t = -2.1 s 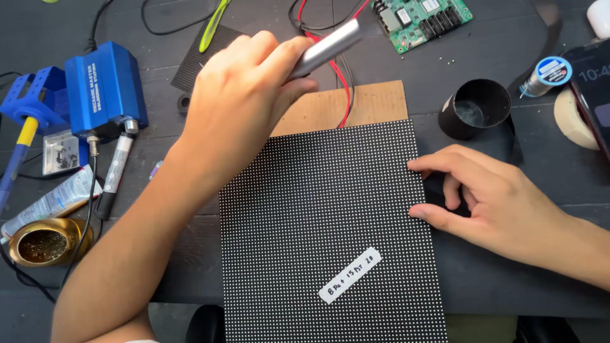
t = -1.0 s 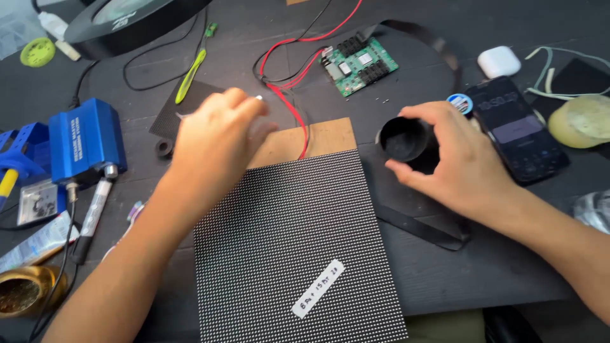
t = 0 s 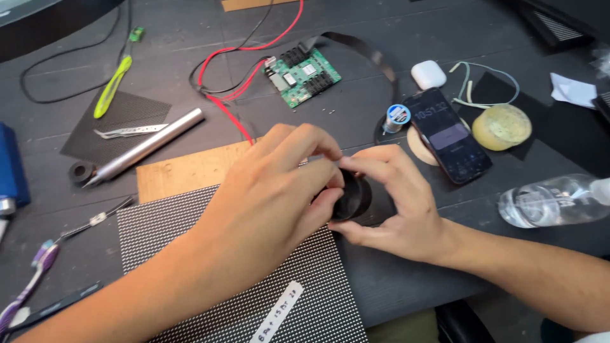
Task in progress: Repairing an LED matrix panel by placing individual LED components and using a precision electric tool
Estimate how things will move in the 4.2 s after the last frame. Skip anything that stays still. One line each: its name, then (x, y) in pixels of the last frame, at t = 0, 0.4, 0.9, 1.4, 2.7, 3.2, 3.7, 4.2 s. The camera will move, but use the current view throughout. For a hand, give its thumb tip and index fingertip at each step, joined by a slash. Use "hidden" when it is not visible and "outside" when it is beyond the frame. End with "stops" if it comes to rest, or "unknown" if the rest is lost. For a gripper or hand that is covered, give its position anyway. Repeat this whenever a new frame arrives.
small black round cup: (356, 197) (339, 197) (344, 152) (340, 150) (342, 152) (343, 152) (344, 153) (342, 173)
left hand: (340, 192)/(332, 192) (331, 181)/(329, 181) (298, 186)/(311, 186) (271, 235)/(286, 250) (267, 254)/(290, 249) (274, 255)/(302, 246) (274, 256)/(304, 244) (284, 219)/(286, 214)
right hand: (331, 223)/(346, 159) (331, 227)/(343, 164) (336, 174)/(350, 123) (335, 170)/(339, 124) (337, 175)/(342, 127) (338, 176)/(342, 129) (338, 177)/(343, 129) (331, 198)/(338, 142)

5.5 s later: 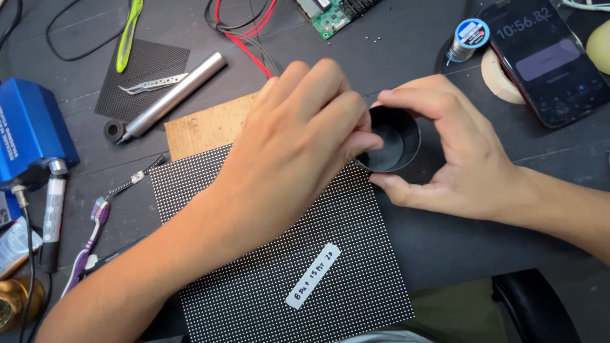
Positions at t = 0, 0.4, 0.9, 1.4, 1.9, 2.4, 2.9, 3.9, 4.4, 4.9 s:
small black round cup: (391, 140) (387, 143) (406, 101) (407, 94) (407, 88) (415, 85) stops
left hand: (384, 137)/(345, 132) (373, 126)/(364, 130) (356, 108)/(369, 83) (346, 124)/(358, 134) (342, 151)/(362, 130) (352, 204)/(356, 195) (354, 203)/(367, 202) (364, 200)/(373, 208) (360, 205)/(373, 203) (371, 203)/(377, 212)
right hand: (373, 175)/(388, 95) (373, 174)/(381, 104) (396, 131)/(401, 51) (398, 123)/(406, 55) (399, 119)/(407, 45) (377, 166)/(378, 147) (378, 181)/(374, 162) (379, 184)/(378, 165) stops

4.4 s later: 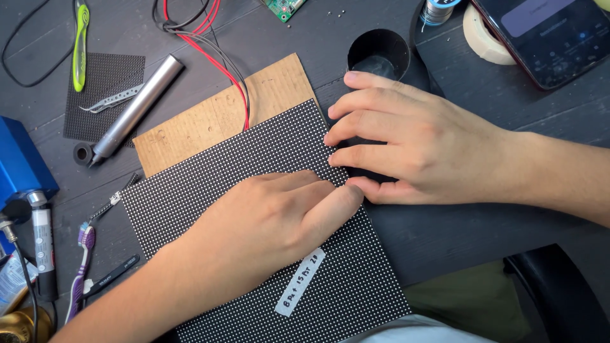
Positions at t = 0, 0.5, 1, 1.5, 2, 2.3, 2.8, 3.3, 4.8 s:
silver electric screwdriver: (137, 109) (137, 109) (137, 109) (135, 109) (143, 103) (152, 92) (228, 119) (312, 189) (332, 199)
left hand: (325, 208)/(336, 206) (334, 205)/(341, 215) (320, 205)/(345, 201) (160, 119)/(138, 110) (137, 119)/(112, 97) (128, 107)/(120, 97) (193, 246)/(224, 187) (336, 227)/(329, 178) (354, 229)/(329, 169)
right hand: (345, 182)/(341, 161) (347, 182)/(343, 161) (346, 185)/(345, 163) (340, 186)/(328, 164) (334, 193)/(318, 169) (332, 192)/(320, 170) (339, 198)/(327, 173) (347, 206)/(335, 182) (345, 219)/(334, 180)

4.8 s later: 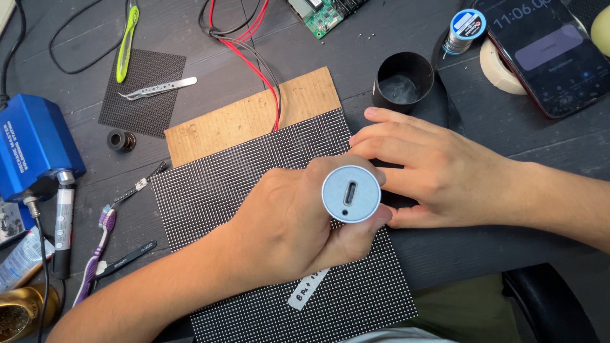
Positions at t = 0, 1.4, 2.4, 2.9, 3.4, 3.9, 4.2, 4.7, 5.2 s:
silver electric screwdriver: (351, 198) (366, 214) (368, 213) (318, 226) (326, 225) (334, 229) (332, 237) (338, 234) (342, 239)
left hand: (379, 218)/(360, 164) (373, 228)/(364, 190) (375, 226)/(365, 197) (359, 228)/(337, 206) (362, 239)/(337, 205) (366, 251)/(346, 201) (360, 265)/(345, 205) (370, 260)/(347, 205) (373, 259)/(352, 208)

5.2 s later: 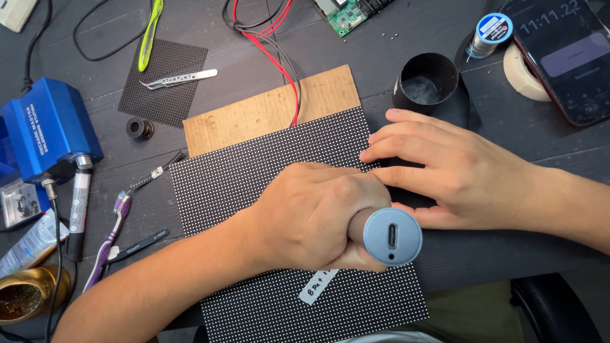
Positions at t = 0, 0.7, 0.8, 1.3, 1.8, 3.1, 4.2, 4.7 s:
silver electric screwdriver: (375, 230) (379, 233) (381, 230) (296, 72) (225, 101) (217, 101) (203, 87) (203, 87)
small black round cup: (427, 83) (427, 83) (427, 83) (427, 83) (427, 83) (424, 81) (400, 183) (417, 152)
left hand: (399, 254)/(379, 202) (404, 251)/(377, 204) (402, 256)/(380, 201) (311, 94)/(284, 70) (241, 112)/(223, 103) (248, 110)/(223, 90) (384, 193)/(380, 179) (402, 147)/(412, 136)
right hand: (384, 206)/(370, 178) (384, 207)/(370, 179) (384, 210)/(371, 179) (379, 241)/(349, 194) (393, 295)/(388, 251) (405, 116)/(430, 30) (385, 212)/(403, 148) (392, 187)/(407, 107)

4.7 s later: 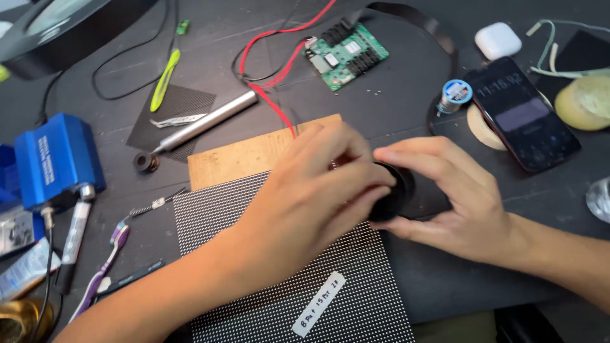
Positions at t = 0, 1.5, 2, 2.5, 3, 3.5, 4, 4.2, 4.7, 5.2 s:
small black round cup: (396, 192) (385, 194) (381, 199) (380, 197) (395, 145) (391, 141) stops
left hand: (382, 189)/(390, 181) (365, 184)/(382, 183) (358, 184)/(358, 167) (357, 175)/(360, 166) (318, 126)/(332, 134) (316, 130)/(327, 136) (315, 150)/(329, 135) (314, 151)/(331, 129) (322, 146)/(335, 138) (318, 165)/(342, 139)
right hand: (376, 222)/(386, 157) (376, 226)/(379, 161) (376, 234)/(375, 164) (377, 232)/(376, 162) (388, 175)/(390, 115) (383, 176)/(387, 134) (361, 242)/(360, 198) (362, 236)/(362, 196) (363, 238)/(362, 202) (364, 238)/(363, 202)

